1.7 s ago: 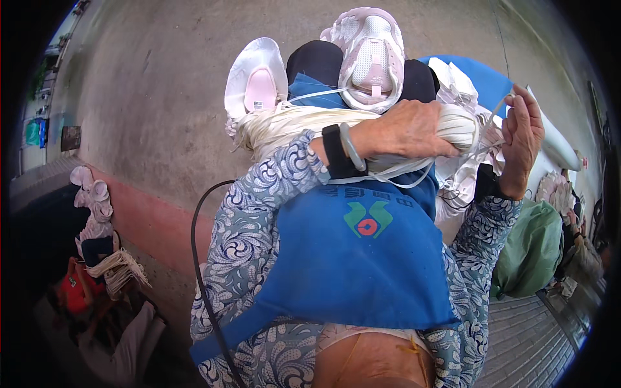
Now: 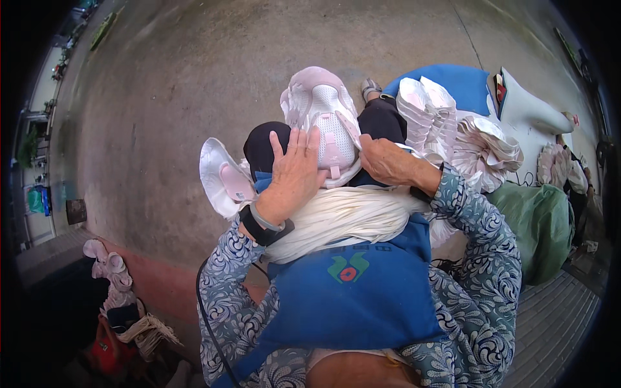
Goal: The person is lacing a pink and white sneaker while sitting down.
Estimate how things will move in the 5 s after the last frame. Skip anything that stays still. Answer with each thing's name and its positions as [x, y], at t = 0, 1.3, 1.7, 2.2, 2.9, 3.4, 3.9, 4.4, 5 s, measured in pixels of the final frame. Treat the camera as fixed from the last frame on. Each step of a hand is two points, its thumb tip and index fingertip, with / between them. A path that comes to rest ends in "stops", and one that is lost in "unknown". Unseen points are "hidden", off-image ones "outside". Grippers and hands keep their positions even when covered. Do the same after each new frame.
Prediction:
pink and white sneaker: [326, 128] [338, 124] [324, 131] stops
white shoelace: [404, 147] [416, 152] [403, 150] [362, 151] [268, 158] [207, 116] [306, 141] [319, 198] [308, 178]
left hand: [324, 169]/[314, 126] [337, 129]/[338, 96] [327, 172]/[317, 126] [333, 150]/[330, 121] [134, 141]/[151, 150] [145, 185]/[154, 186] [319, 207]/[335, 207] [281, 207]/[289, 211] [282, 142]/[272, 148]
right hand: [361, 156]/[367, 147] [358, 159]/[363, 150] [359, 162]/[366, 152] [372, 41]/[355, 30] [334, 167]/[334, 159] [476, 12]/[459, 3] [400, 64]/[368, 75] [411, 117]/[406, 103] [364, 106]/[361, 108]

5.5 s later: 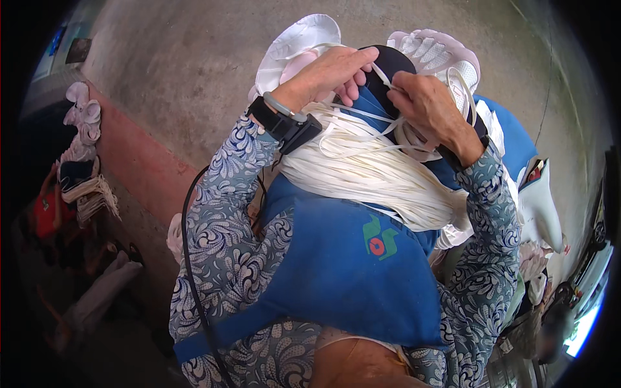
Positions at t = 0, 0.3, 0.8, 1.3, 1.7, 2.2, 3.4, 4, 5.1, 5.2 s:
pink and white sneaker: [439, 80] [439, 80] [439, 80] [439, 80] [439, 80] [437, 104] [439, 109] stops
white shoelace: [382, 78] [388, 97] [377, 109] [431, 152] [441, 171] [436, 172] stops
left hand: [374, 53]/[368, 73] [369, 28]/[383, 43] [384, 62]/[357, 66] outside [412, 66]/[420, 72] [439, 90]/[431, 78] [443, 90]/[445, 84] stops
right hand: [393, 93]/[403, 95] [389, 142]/[397, 139] [395, 162]/[398, 156] [600, 225]/[601, 216] [481, 109]/[478, 102] [460, 102]/[459, 101] [465, 103]/[462, 106] [457, 96]/[458, 98] stops

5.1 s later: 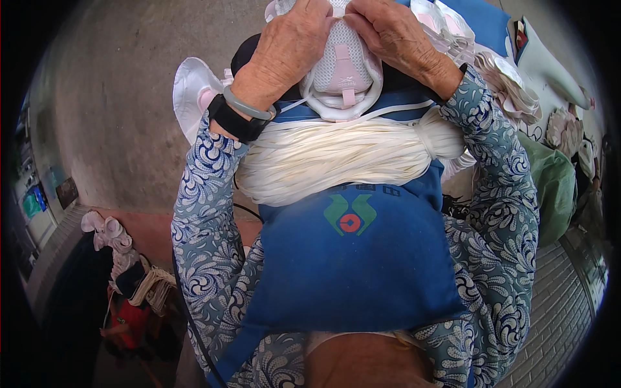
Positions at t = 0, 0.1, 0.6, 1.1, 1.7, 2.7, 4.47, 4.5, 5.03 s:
left hand: [329, 21]/[322, 16] [330, 21]/[321, 16] [331, 26]/[325, 16] [332, 23]/[326, 17] [331, 25]/[326, 17] [327, 43]/[309, 34] [294, 47]/[286, 49] [299, 48]/[292, 49] [276, 35]/[288, 35]
right hand: [352, 21]/[358, 19] [351, 21]/[357, 19] [362, 21]/[363, 19] [355, 23]/[358, 19] [356, 25]/[358, 19] [352, 24]/[348, 14] [322, 42]/[306, 32] [322, 41]/[308, 32] [325, 27]/[312, 36]

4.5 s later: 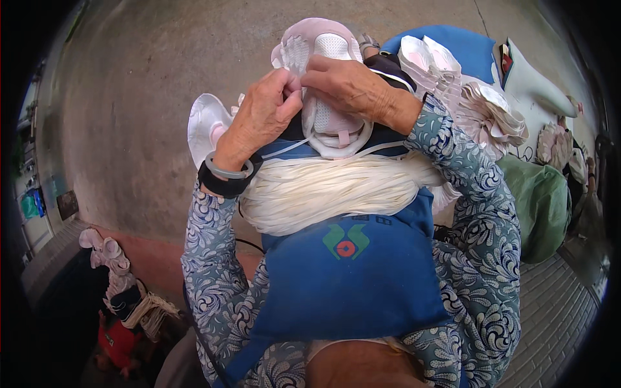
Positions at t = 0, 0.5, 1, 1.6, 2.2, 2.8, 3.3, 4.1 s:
white shoelace: [376, 147] [362, 152] [304, 96] [311, 97] [233, 97] [195, 100] [240, 99] [301, 94]
left hand: [296, 91]/[290, 92] [277, 79]/[287, 79] [283, 85]/[302, 87] [298, 82]/[310, 80] unknown
right hand: [316, 85]/[304, 77] [316, 74]/[307, 81] [317, 78]/[300, 81] [304, 81]/[299, 75] [373, 77]/[374, 74] [373, 118]/[380, 103] [347, 66]/[341, 37] unknown

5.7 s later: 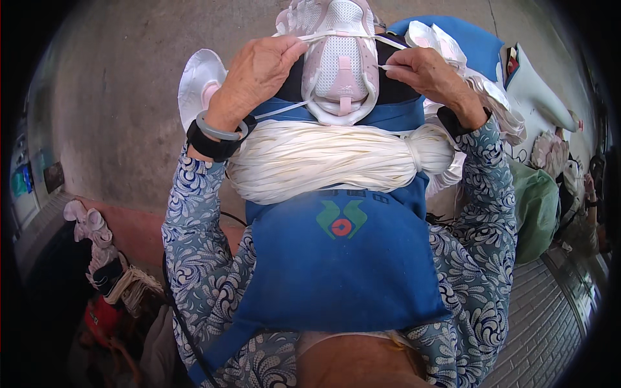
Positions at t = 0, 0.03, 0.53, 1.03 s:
left hand: [304, 49]/[297, 48] [305, 49]/[298, 47] [313, 35]/[309, 36] [315, 25]/[313, 33]
right hand: [390, 72]/[393, 70] [389, 69]/[391, 66] [378, 36]/[377, 38] [374, 30]/[376, 38]

